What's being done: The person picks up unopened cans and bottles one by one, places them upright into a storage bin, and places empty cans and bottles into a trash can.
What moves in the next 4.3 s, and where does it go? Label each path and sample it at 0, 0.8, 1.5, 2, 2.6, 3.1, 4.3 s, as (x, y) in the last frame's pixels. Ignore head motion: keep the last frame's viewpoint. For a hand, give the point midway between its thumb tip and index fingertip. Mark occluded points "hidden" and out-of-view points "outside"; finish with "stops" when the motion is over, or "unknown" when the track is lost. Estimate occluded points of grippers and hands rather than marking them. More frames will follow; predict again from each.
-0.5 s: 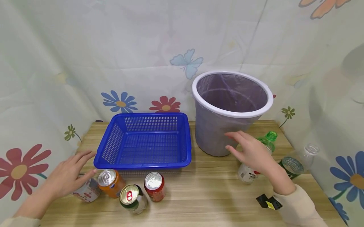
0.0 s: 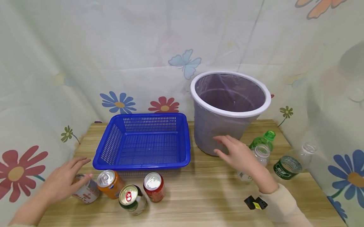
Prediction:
left hand: (98, 166) (99, 175) (100, 180) (98, 182) (97, 183) (97, 184) (96, 186)
right hand: (216, 144) (205, 144) (201, 143) (196, 141) (192, 141) (190, 140) (189, 142)

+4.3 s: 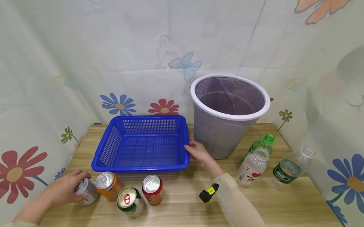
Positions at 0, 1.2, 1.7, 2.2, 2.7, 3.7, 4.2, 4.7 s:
silver Diet Coke can: (86, 192) (81, 189) (77, 182) (75, 176) (75, 166) (96, 148) (105, 144) (114, 145)
left hand: (95, 187) (89, 183) (85, 178) (83, 173) (83, 163) (104, 145) (113, 141) (122, 142)

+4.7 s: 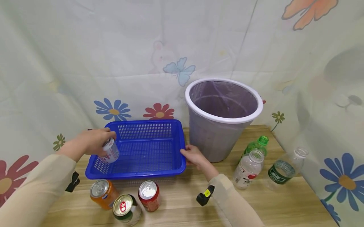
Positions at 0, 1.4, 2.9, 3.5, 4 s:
silver Diet Coke can: (109, 151) (119, 151) (119, 149) (120, 146) (121, 143)
left hand: (117, 147) (126, 147) (126, 144) (127, 141) (128, 137)

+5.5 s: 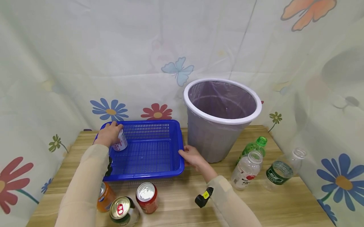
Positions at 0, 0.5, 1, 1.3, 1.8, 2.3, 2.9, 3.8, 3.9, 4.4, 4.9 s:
left hand: (127, 133) (126, 133) (125, 132) (125, 132) (128, 135) (133, 137) (125, 147) (112, 167) (112, 170) (113, 182) (112, 189)

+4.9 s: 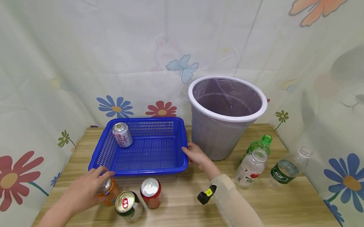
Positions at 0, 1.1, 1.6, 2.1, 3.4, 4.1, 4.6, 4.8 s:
left hand: (117, 184) (117, 189) (117, 191) stops

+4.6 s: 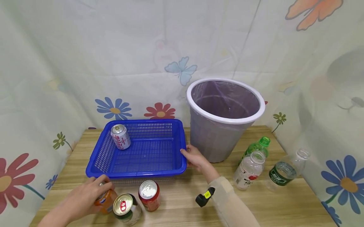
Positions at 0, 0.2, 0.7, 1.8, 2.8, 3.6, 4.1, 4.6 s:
orange soda can: (105, 198) (105, 198) (104, 195) (98, 193) (96, 185) (96, 175) (99, 168) (103, 162)
left hand: (114, 196) (114, 195) (113, 193) (105, 192) (104, 182) (102, 173) (105, 167) (110, 161)

